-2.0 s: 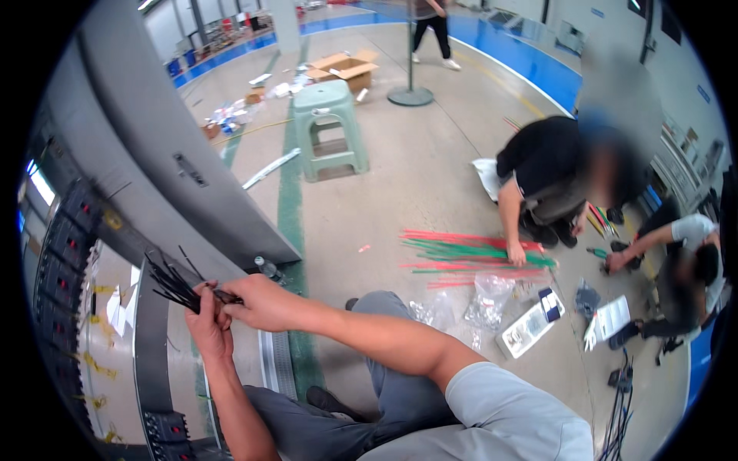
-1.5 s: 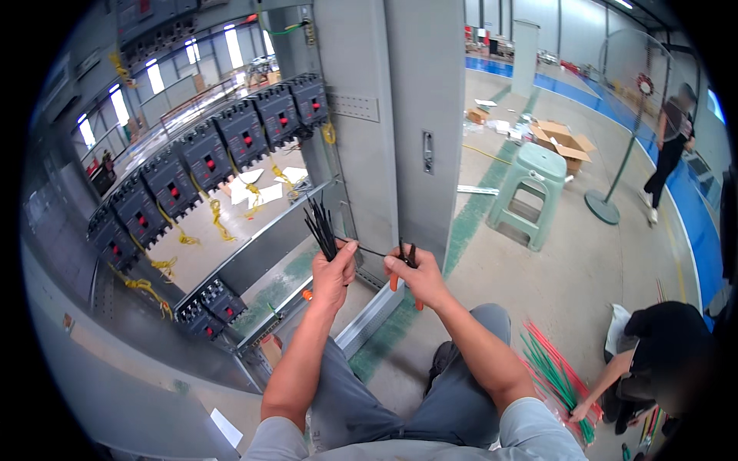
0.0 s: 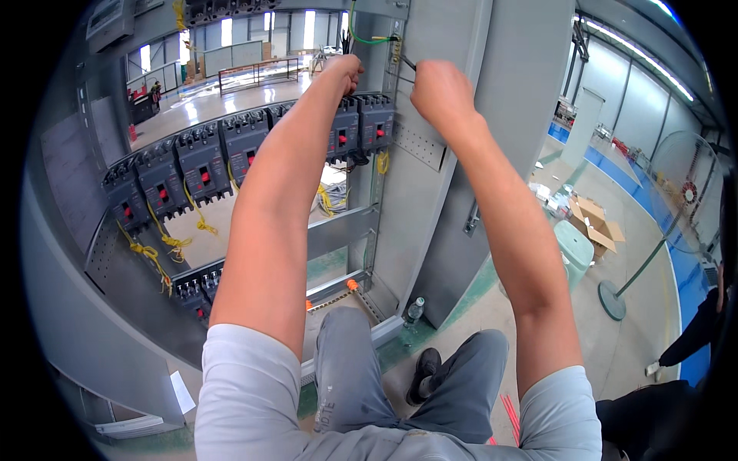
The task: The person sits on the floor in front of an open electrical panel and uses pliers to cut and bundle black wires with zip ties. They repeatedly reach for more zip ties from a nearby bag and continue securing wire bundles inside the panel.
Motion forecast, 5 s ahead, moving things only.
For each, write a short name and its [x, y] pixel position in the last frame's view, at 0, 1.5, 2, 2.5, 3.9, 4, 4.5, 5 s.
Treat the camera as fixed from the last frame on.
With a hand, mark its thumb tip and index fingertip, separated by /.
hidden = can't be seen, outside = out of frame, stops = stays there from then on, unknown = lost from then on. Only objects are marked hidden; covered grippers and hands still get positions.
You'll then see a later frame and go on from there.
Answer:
bundle of black zip ties: [347, 43] [382, 36] [380, 35] [383, 39] [377, 51] [378, 45] [379, 57] [376, 54]
single black zip tie: [401, 77] [397, 76] [398, 77] [394, 78] hidden hidden [384, 79] [385, 76]
left hand: [358, 66]/[362, 69] [388, 64]/[383, 63] [388, 63]/[382, 62] [389, 66]/[387, 64] [368, 73]/[362, 73] [377, 70]/[370, 70] [378, 85]/[364, 78] [378, 74]/[374, 78]
right hand: [425, 87]/[424, 86] [423, 77]/[423, 74] [425, 79]/[423, 77] [415, 80]/[415, 76] [401, 78]/[402, 74] [401, 78]/[403, 75] [401, 79]/[403, 77] [394, 78]/[399, 78]

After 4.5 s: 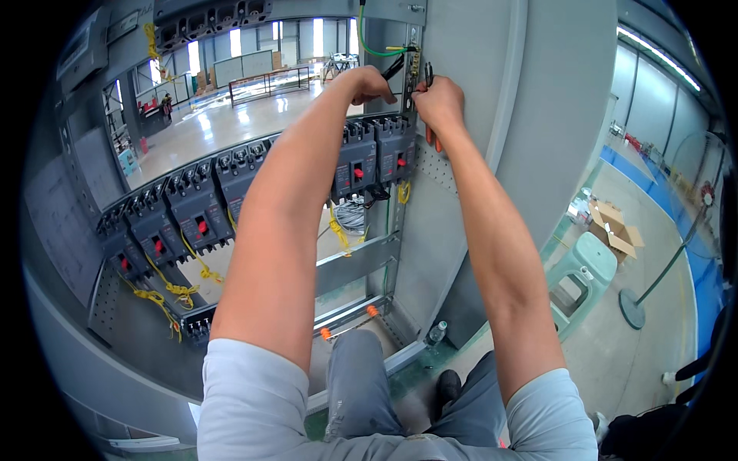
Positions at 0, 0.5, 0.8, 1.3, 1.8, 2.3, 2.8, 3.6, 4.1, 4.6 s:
left hand: [393, 101]/[378, 95] [393, 90]/[388, 94] [399, 81]/[402, 82] [396, 86]/[393, 84] [397, 87]/[394, 84] [396, 88]/[393, 85] [398, 86]/[398, 85] [409, 88]/[403, 85] [401, 88]/[393, 86] [402, 92]/[394, 91]
right hand: [419, 94]/[421, 93] [411, 94]/[417, 93] [413, 92]/[418, 91] [413, 89]/[415, 90] [414, 89]/[416, 89] [411, 88]/[414, 90] [412, 89]/[413, 90] [414, 88]/[413, 93] [409, 95]/[409, 96] [417, 78]/[413, 79]

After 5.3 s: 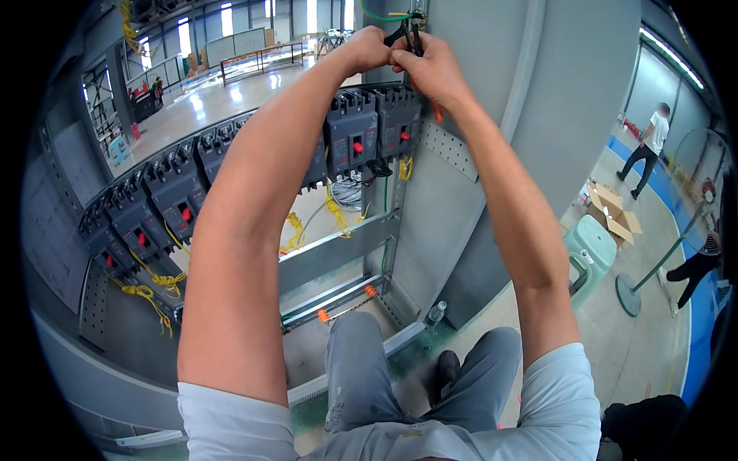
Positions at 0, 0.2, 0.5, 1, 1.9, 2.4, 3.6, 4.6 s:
bundle of black zip ties: [394, 36] [390, 38] [392, 39] [391, 30] [379, 30] [383, 28] [366, 29] [406, 312]
orange-handled pliers: [416, 51] [407, 49] [400, 56] [476, 88] [417, 394] [443, 86] [439, 75] [445, 311]
left hand: [396, 57]/[385, 59] [400, 60]/[385, 62] [400, 57]/[383, 58] [401, 49]/[394, 63] [383, 62]/[372, 62] [397, 61]/[383, 66] [387, 47]/[372, 57] [415, 322]/[431, 337]
right hand: [395, 53]/[395, 54] [394, 56]/[395, 56] [387, 60]/[392, 60] [448, 69]/[438, 79] [412, 373]/[402, 381] [403, 47]/[437, 96] [402, 51]/[432, 81] [427, 317]/[423, 319]

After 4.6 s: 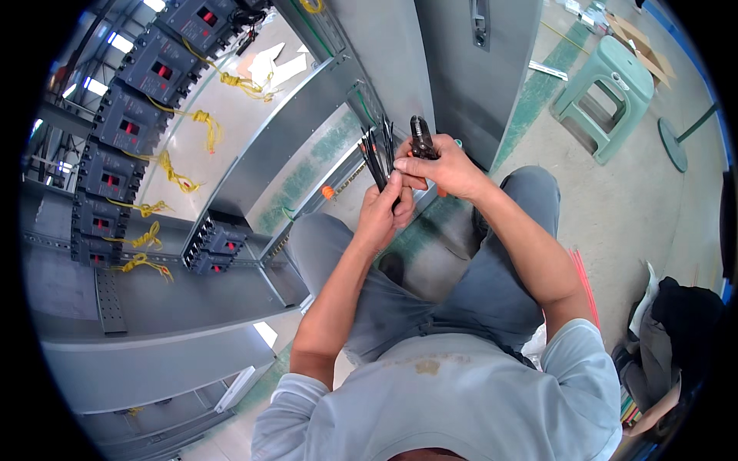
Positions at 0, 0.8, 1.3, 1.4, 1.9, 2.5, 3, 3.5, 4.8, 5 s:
bundle of black zip ties: [378, 161] [372, 158] [326, 142] [343, 116] [306, 106] [284, 83] [297, 18] [292, 20] [303, 23] [296, 22]
orange-handled pliers: [424, 148] [407, 146] [414, 132] [410, 132] [398, 141] [406, 114] [391, 93] [384, 76] stops
single black zip tie: hidden hidden [391, 144] [387, 144] [352, 125] [362, 83] [362, 56] [356, 45] [353, 51] [353, 45]
left hand: [393, 172]/[422, 187] [389, 169]/[406, 179] [350, 142]/[367, 149] [359, 125]/[374, 133] [341, 105]/[343, 111] [311, 73]/[314, 77] [320, 23]/[322, 24] [315, 32]/[316, 33] [326, 39]/[326, 36] [323, 34]/[324, 34]
right hand: [399, 161]/[400, 165] [384, 154]/[392, 160] [392, 136]/[398, 141] [387, 137]/[392, 141] [374, 147]/[379, 150] [384, 109]/[387, 119] [379, 78]/[373, 92] [369, 65]/[363, 80] stops

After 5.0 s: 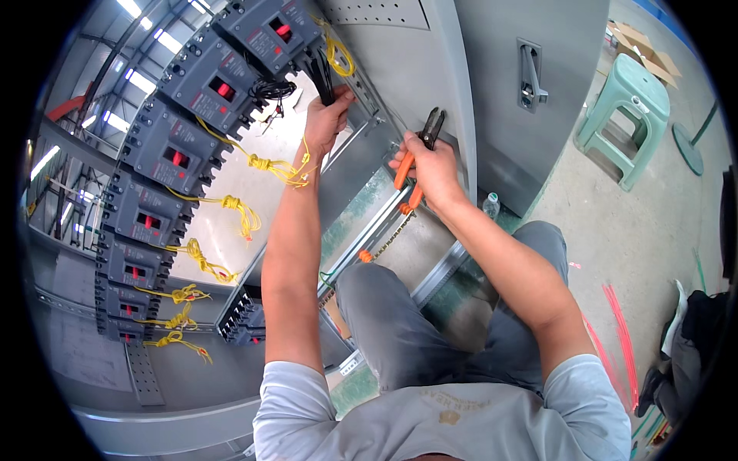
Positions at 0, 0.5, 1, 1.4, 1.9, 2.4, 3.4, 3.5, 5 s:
bundle of black zip ties: [322, 81] [323, 79] [320, 85] [326, 104] [316, 100] [329, 100] [336, 80] [337, 82] [344, 91]
orange-handled pliers: [424, 144] [415, 139] [392, 123] [384, 110] stops
single black zip tie: [389, 111] [383, 108] [363, 105] [354, 115] [359, 109] stops
left hand: [352, 94]/[353, 94] [348, 90]/[346, 87] [342, 96]/[345, 96] [340, 114]/[341, 109] [345, 107]/[348, 105] [352, 110]/[355, 108] [363, 100]/[368, 103] [365, 99]/[369, 103] [353, 110]/[355, 106]
right hand: [409, 133]/[403, 149] [400, 127]/[395, 143] [374, 112]/[375, 128] [366, 104]/[367, 120] [369, 100]/[370, 117] [372, 100]/[371, 111] [367, 111]/[377, 113] [368, 110]/[377, 112] [366, 103]/[365, 109]

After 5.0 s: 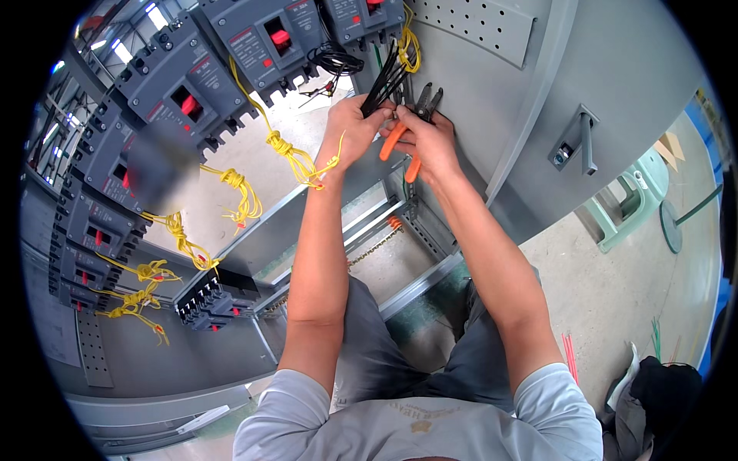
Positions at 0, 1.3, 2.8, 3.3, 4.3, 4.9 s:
bundle of black zip ties: [383, 88] [339, 77] [358, 81] [372, 80] [331, 56] [327, 45]
orange-handled pliers: [417, 120] [418, 118] [416, 115] [417, 114] [407, 113] [397, 109]
left hand: [387, 110]/[388, 107] [355, 76]/[361, 70] [378, 107]/[376, 103] [381, 107]/[378, 105] [353, 53]/[362, 56] [352, 22]/[357, 24]

